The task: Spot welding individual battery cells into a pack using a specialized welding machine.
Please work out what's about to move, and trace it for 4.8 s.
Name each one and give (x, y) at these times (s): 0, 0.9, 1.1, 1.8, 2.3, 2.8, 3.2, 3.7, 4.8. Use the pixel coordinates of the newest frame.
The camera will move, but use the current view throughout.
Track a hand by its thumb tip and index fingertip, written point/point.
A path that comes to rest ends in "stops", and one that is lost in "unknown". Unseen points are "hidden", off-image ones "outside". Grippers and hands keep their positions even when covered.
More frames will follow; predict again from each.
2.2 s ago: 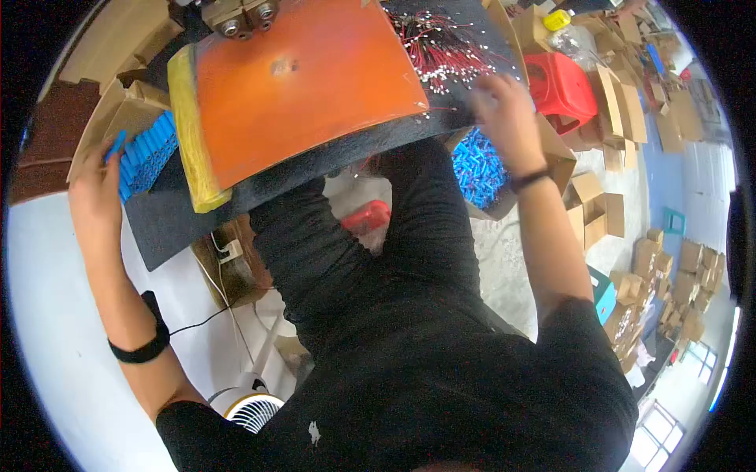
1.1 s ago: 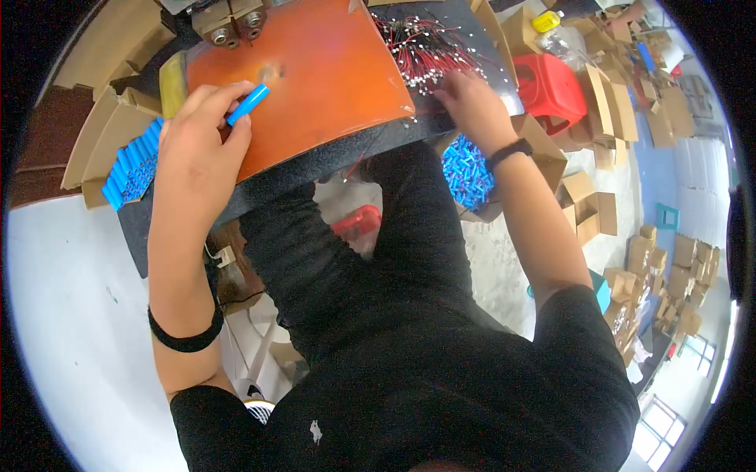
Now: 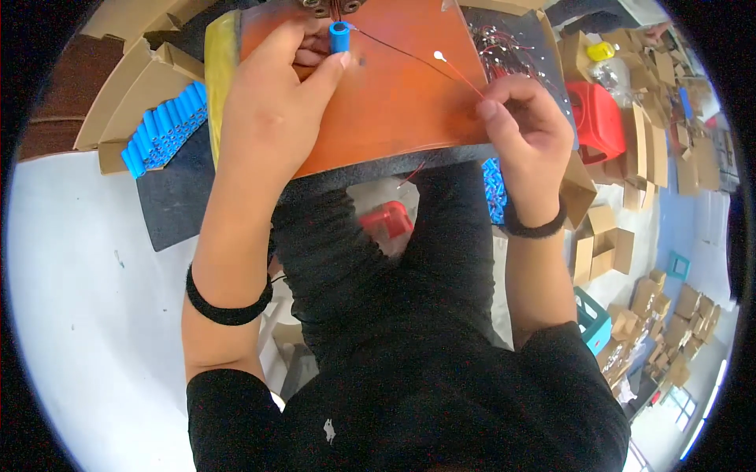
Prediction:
blue cylindrical battery cell: (339, 38) (338, 50) (321, 45) (339, 33) (340, 36) (342, 36) (339, 31) (342, 49) (352, 47)
red and black wire lead: (455, 78) (439, 40) (443, 48) (447, 65) (447, 68) (445, 73) (443, 65) (407, 56) (407, 47)
left hand: (346, 60)/(332, 32) (344, 65)/(311, 33) (331, 59)/(317, 36) (341, 53)/(316, 30) (344, 48)/(332, 33) (349, 48)/(333, 30) (344, 53)/(323, 32) (344, 70)/(333, 51) (365, 72)/(344, 49)
right hand: (486, 104)/(490, 102) (472, 62)/(471, 53) (470, 72)/(469, 65) (480, 93)/(483, 89) (482, 95)/(485, 93) (477, 98)/(481, 96) (477, 94)/(479, 92) (430, 63)/(429, 63) (427, 58)/(424, 59)

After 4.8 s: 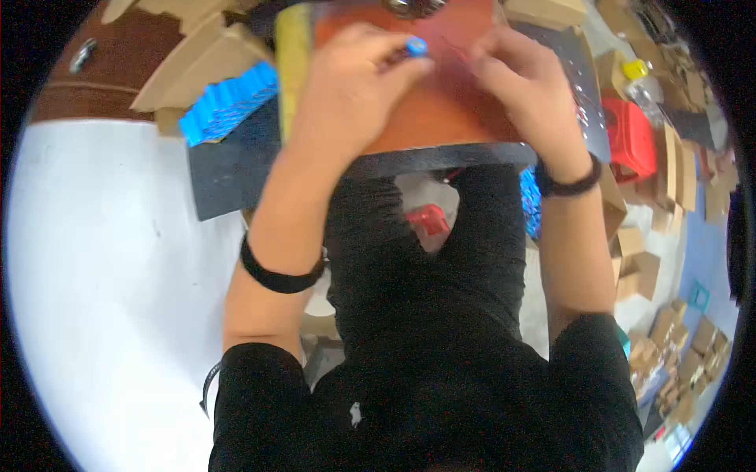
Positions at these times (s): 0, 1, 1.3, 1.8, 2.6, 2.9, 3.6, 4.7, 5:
blue cylindrical battery cell: hidden hidden hidden hidden (396, 83) (400, 63) (402, 42) (405, 40) (402, 76)
red and black wire lead: hidden hidden hidden hidden hidden hidden (491, 62) (493, 53) (470, 40)
left hand: (424, 70)/(406, 49) (225, 137)/(217, 128) (222, 111)/(214, 96) (209, 110)/(204, 93) (380, 96)/(391, 72) (400, 75)/(399, 43) (412, 60)/(393, 39) (416, 57)/(399, 42) (417, 86)/(400, 58)
right hand: (478, 63)/(474, 64) (572, 198)/(570, 203) (570, 202)/(567, 207) (568, 202)/(568, 206) (566, 87)/(567, 84) (623, 89)/(622, 87) (528, 87)/(530, 79) (526, 82)/(534, 76) (496, 58)/(498, 51)

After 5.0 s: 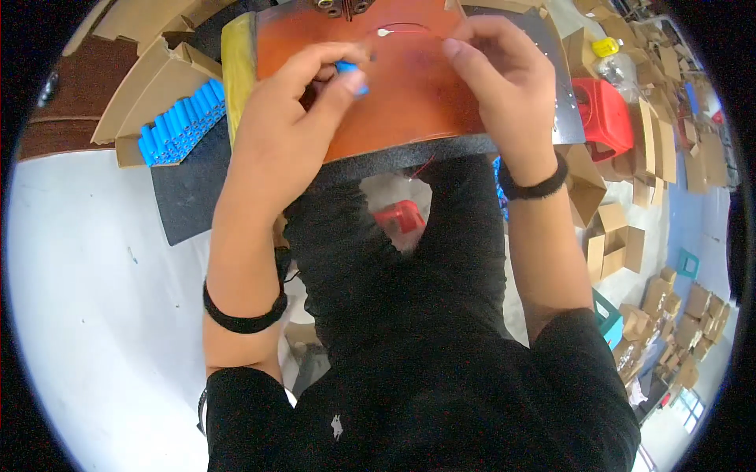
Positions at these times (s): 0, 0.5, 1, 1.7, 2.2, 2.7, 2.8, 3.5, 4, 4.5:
blue cylindrical battery cell: (352, 77) (352, 35) (353, 31) (361, 37) (535, 131) hidden hidden hidden hidden hidden
blue cylindrical battery cell: hidden hidden hidden hidden hidden hidden (192, 84) (361, 45) (351, 41) (352, 36)
red and black wire lead: (425, 29) (408, 24) (401, 23) (398, 25) hidden hidden hidden hidden hidden hidden
red and black wire lead: hidden hidden hidden hidden hidden hidden hidden (542, 94) (456, 31) (453, 47)
left hand: (368, 85)/(349, 57) (361, 57)/(347, 37) (362, 49)/(339, 29) (367, 51)/(347, 34) (227, 93)/(216, 75) (153, 118)/(148, 109) (176, 95)/(172, 83) (363, 64)/(348, 39) (361, 57)/(337, 34) (361, 54)/(339, 33)
right hand: (455, 46)/(458, 38) (433, 37)/(439, 38) (423, 36)/(436, 32) (423, 37)/(432, 38) (578, 121)/(578, 116) (558, 161)/(564, 154) (527, 118)/(535, 113) (570, 105)/(575, 97) (508, 52)/(505, 41) (493, 67)/(498, 59)

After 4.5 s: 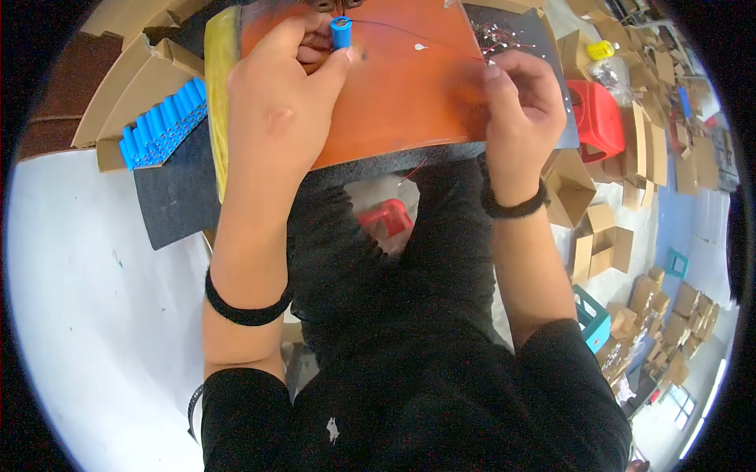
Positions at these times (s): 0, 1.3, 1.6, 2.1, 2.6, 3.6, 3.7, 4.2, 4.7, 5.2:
blue cylindrical battery cell: hidden hidden hidden hidden hidden hidden (147, 93) (317, 66) (351, 42) (348, 48)
red and black wire lead: (449, 47) (445, 33) (448, 40) (429, 27) (406, 12) hidden hidden hidden hidden hidden
left hand: (351, 52)/(328, 29) (356, 57)/(326, 37) (351, 66)/(328, 38) (343, 55)/(331, 40) (347, 49)/(335, 42) (181, 105)/(174, 91) (146, 102)/(142, 88) (304, 85)/(304, 61) (347, 67)/(338, 38) (356, 67)/(342, 40)
right hand: (491, 69)/(497, 61) (498, 64)/(507, 57) (509, 71)/(518, 63) (475, 33)/(468, 22) (433, 12)/(438, 14) (565, 164)/(569, 157) (554, 142)/(561, 134) (539, 96)/(543, 94) (585, 77)/(583, 78) (518, 75)/(522, 65)

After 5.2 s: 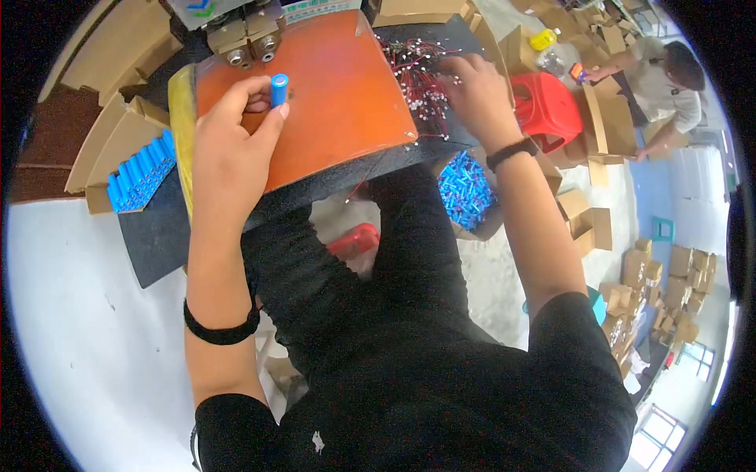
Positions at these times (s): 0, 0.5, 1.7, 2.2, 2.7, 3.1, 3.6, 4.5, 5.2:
blue cylindrical battery cell: (279, 91) (266, 95) (276, 95) (252, 99) (236, 100) (271, 95) (276, 86) (270, 99) (272, 74)
red and black wire lead: hidden hidden hidden (443, 50) (448, 35) (350, 64) (351, 62) (341, 54) (303, 58)
left hand: (286, 106)/(274, 84) (270, 111)/(261, 91) (280, 109)/(267, 88) (257, 110)/(246, 92) (246, 110)/(236, 93) (278, 109)/(264, 90) (282, 102)/(267, 84) (276, 112)/(267, 91) (281, 91)/(270, 80)
right hand: (443, 81)/(446, 70) (438, 46)/(437, 42) (494, 13)/(488, 4) (447, 71)/(442, 59) (487, 66)/(483, 57) (387, 70)/(384, 63) (388, 65)/(385, 59) (385, 56)/(381, 46) (317, 51)/(321, 56)

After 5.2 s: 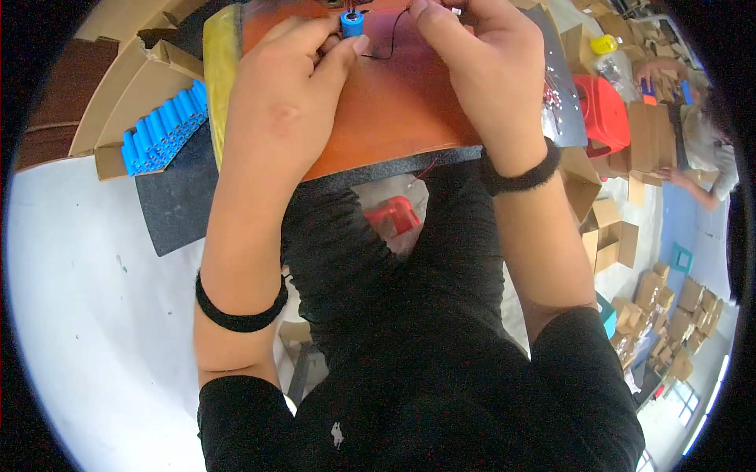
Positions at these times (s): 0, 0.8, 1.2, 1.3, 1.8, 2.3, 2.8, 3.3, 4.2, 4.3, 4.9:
blue cylindrical battery cell: (352, 25) (352, 25) (566, 135) (568, 160) hidden hidden hidden hidden hidden hidden hidden
blue cylindrical battery cell: hidden hidden hidden hidden (171, 106) (321, 86) (338, 37) (342, 30) (348, 31) (348, 32) (352, 42)
red and black wire lead: hidden hidden hidden hidden hidden (546, 56) (463, 63) (454, 64) (445, 55) (446, 53) (448, 30)
left hand: (363, 48)/(346, 31) (364, 48)/(338, 34) (194, 99)/(182, 89) (195, 108)/(185, 91) (178, 117)/(170, 96) (321, 98)/(321, 67) (349, 56)/(325, 32) (353, 51)/(326, 26) (360, 38)/(348, 30) (361, 37)/(347, 30) (364, 67)/(343, 41)
right hand: (424, 9)/(425, 16) (409, 11)/(414, 14) (609, 144)/(600, 138) (593, 169)/(586, 165) (548, 132)/(554, 123) (560, 72)/(560, 68) (504, 96)/(503, 93) (495, 99)/(491, 91) (495, 98)/(490, 92) (494, 97)/(489, 91) (501, 71)/(495, 64)

